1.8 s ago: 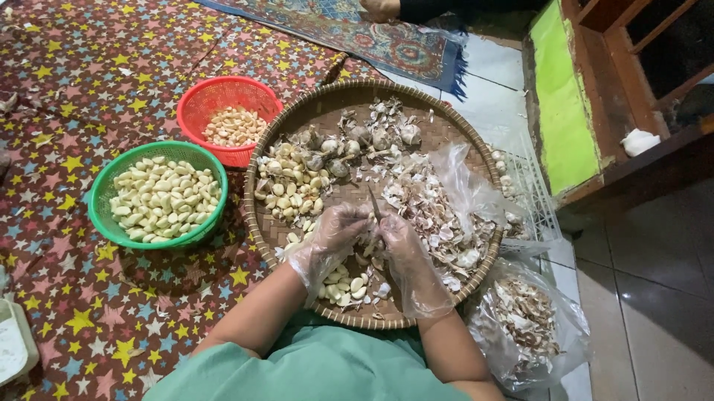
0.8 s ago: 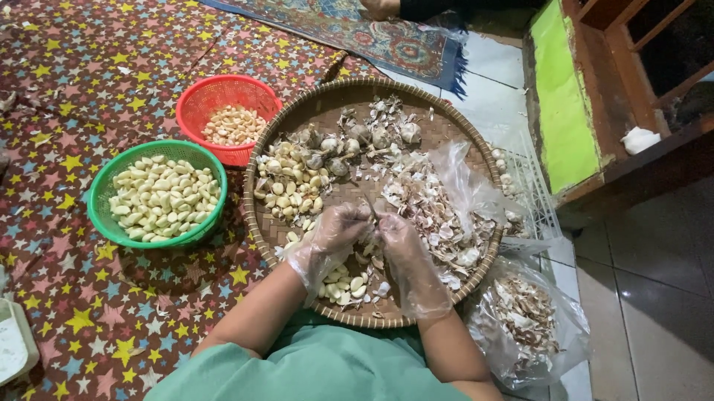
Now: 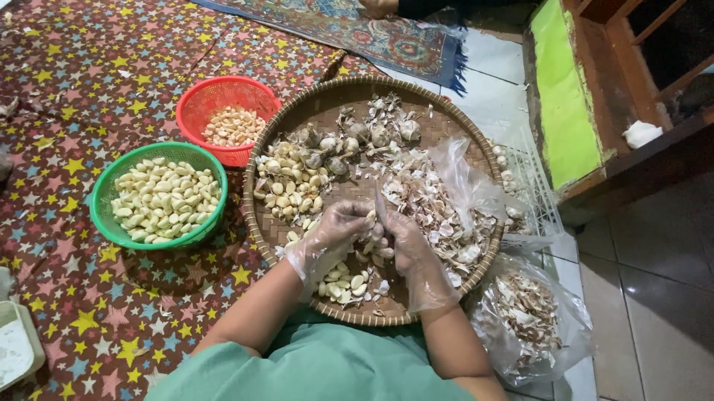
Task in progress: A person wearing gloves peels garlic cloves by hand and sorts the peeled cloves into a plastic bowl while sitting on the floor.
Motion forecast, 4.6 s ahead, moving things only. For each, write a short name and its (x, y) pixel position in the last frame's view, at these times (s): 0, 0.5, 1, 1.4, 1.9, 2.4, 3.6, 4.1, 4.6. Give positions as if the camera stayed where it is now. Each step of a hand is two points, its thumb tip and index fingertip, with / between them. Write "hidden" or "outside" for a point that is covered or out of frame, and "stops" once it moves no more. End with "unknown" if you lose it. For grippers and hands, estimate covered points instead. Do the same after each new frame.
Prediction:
small paring knife: (379, 207) (382, 204) (369, 210) (369, 210) (379, 209) (375, 207) (394, 199) (393, 201) (397, 196)
garlic clove: (370, 216) (366, 206) (362, 206) (363, 207) (367, 210) (362, 209) (317, 197) (294, 185) hidden
left hand: (378, 226)/(381, 216) (371, 210)/(372, 191) (373, 209)/(372, 194) (372, 213)/(371, 197) (372, 212)/(376, 197) (375, 217)/(375, 202) (319, 198)/(322, 190) (290, 181)/(288, 184) (342, 210)/(339, 207)
right hand: (384, 210)/(382, 214) (387, 207)/(380, 208) (372, 218)/(373, 200) (376, 221)/(371, 210) (386, 209)/(381, 218) (378, 213)/(377, 207) (399, 207)/(397, 200) (398, 209)/(395, 203) (404, 205)/(405, 199)

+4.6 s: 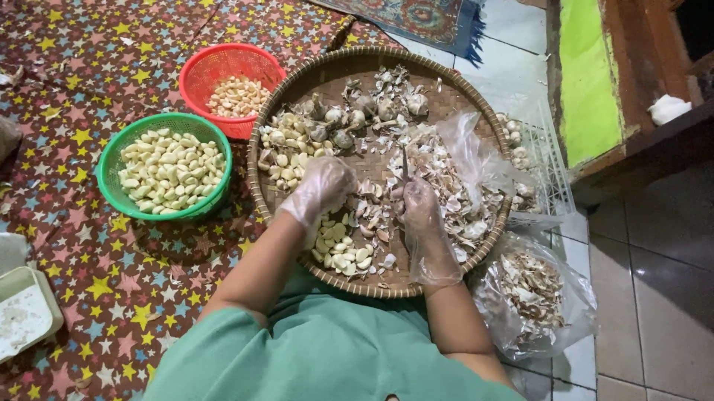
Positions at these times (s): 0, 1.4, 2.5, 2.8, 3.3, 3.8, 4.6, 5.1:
small paring knife: (405, 170) (385, 177) (381, 181) (380, 182) (384, 184) (395, 179) (383, 186) (383, 186)
left hand: (348, 184)/(345, 181) (381, 171)/(375, 175) (380, 185)/(371, 182) (381, 186)/(377, 179) (390, 196)/(382, 187) (389, 191)/(381, 182) (386, 194)/(383, 187) (388, 195)/(385, 191)
right hand: (412, 180)/(413, 173) (382, 190)/(380, 174) (379, 195)/(379, 178) (384, 193)/(382, 175) (381, 195)/(379, 184) (399, 186)/(391, 192) (388, 193)/(383, 185) (386, 196)/(388, 207)

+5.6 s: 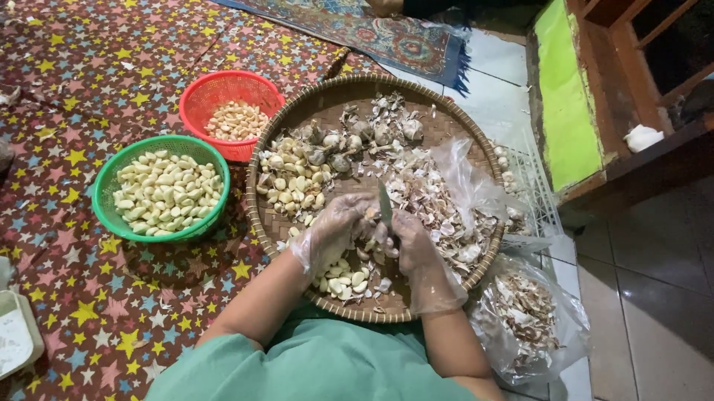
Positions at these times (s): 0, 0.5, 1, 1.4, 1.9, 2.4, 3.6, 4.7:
left hand: (370, 203)/(378, 195) (380, 212)/(381, 206) (372, 219)/(378, 208) (368, 207)/(374, 198) (370, 209)/(375, 192) (374, 209)/(379, 195) (380, 218)/(376, 194) (380, 210)/(386, 195)
right hand: (392, 210)/(384, 210) (383, 214)/(381, 215) (396, 205)/(390, 219) (402, 207)/(396, 215) (380, 224)/(376, 201) (381, 215)/(379, 203) (388, 211)/(391, 217) (389, 210)/(385, 206)

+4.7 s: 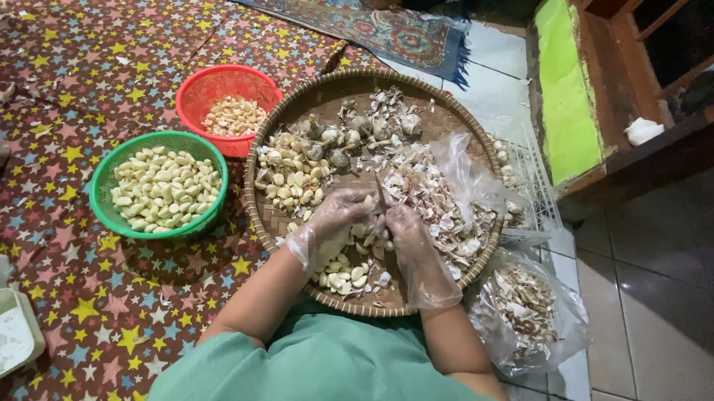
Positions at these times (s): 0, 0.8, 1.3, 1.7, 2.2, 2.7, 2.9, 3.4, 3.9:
small paring knife: (382, 197) (409, 212) (401, 228) (397, 220) (381, 208) (383, 211) (389, 206) (392, 208) (394, 197)
garlic clove: (369, 202) (342, 244) hidden hidden hidden hidden hidden hidden hidden
garlic clove: hidden hidden hidden (377, 223) (375, 218) (378, 221) (381, 218) (381, 221) (382, 207)
left hand: (377, 206)/(382, 191) (339, 242)/(338, 240) (369, 252)/(371, 255) (378, 229)/(382, 223) (384, 222)/(384, 213) (381, 223)/(383, 215) (386, 219)/(387, 210) (389, 228)/(389, 212) (385, 213)/(384, 199)
right hand: (386, 206)/(382, 203) (403, 233)/(402, 221) (403, 241)/(400, 231) (402, 231)/(399, 218) (386, 221)/(383, 212) (392, 217)/(384, 220) (399, 215)/(392, 221) (399, 217)/(391, 222) (400, 209)/(398, 191)

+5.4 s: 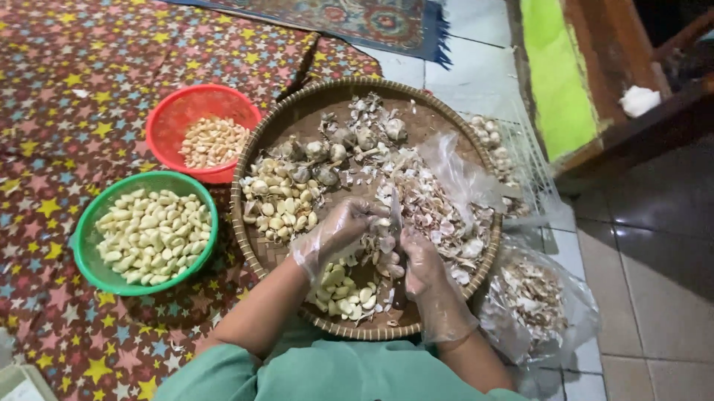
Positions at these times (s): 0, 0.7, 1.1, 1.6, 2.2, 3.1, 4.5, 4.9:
small paring knife: (396, 216) (386, 222) (384, 225) (386, 218) (378, 227) (376, 227) stops
garlic clove: (383, 223) (379, 220) (378, 227) (377, 229) (371, 232) (371, 227) (365, 219) (366, 225)
left hand: (382, 220)/(393, 213) (377, 226)/(386, 214) (379, 224)/(385, 219) (377, 236)/(380, 216) (379, 236)/(382, 218) (378, 240)/(388, 229) (367, 214)/(372, 211) (370, 221)/(370, 219)
right hand: (405, 226)/(401, 230) (391, 231)/(377, 239) (391, 236)/(384, 240) (391, 232)/(390, 228) (379, 238)/(377, 230) (381, 236)/(378, 228) (373, 247)/(368, 228) (383, 239)/(377, 220)

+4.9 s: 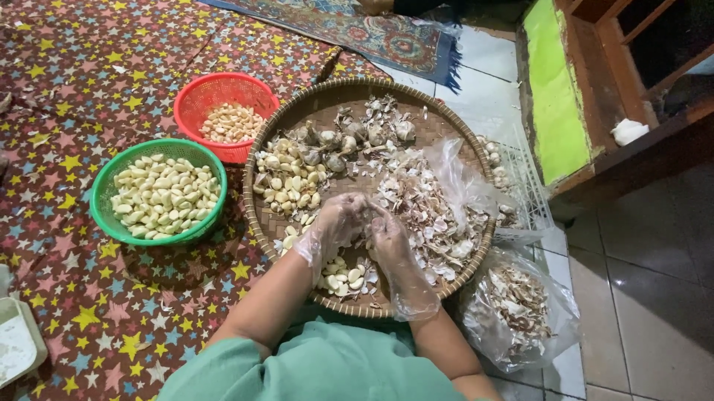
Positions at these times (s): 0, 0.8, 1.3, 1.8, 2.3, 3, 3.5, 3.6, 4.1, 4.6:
small paring knife: (368, 206) (375, 205) (375, 208) (380, 207) (400, 201) (375, 213) (377, 213) (377, 210) (388, 208) (400, 201)
garlic clove: (364, 205) (370, 204) (368, 204) (366, 206) (371, 207) (368, 210) (368, 213) (367, 210) (367, 207) (351, 229)
left hand: (367, 200)/(367, 199) (374, 203)/(375, 190) (373, 209)/(376, 192) (377, 207)/(381, 200) (372, 210)/(375, 195) (369, 206)/(376, 201) (368, 205)/(376, 200) (365, 207)/(374, 198) (368, 214)/(375, 195) (335, 238)/(349, 232)
right hand: (379, 218)/(374, 201) (380, 219)/(377, 208) (380, 219)/(379, 201) (385, 215)/(383, 209) (403, 213)/(403, 207) (380, 225)/(375, 204) (384, 219)/(380, 223) (382, 220)/(378, 219) (390, 217)/(386, 212) (401, 213)/(404, 211)

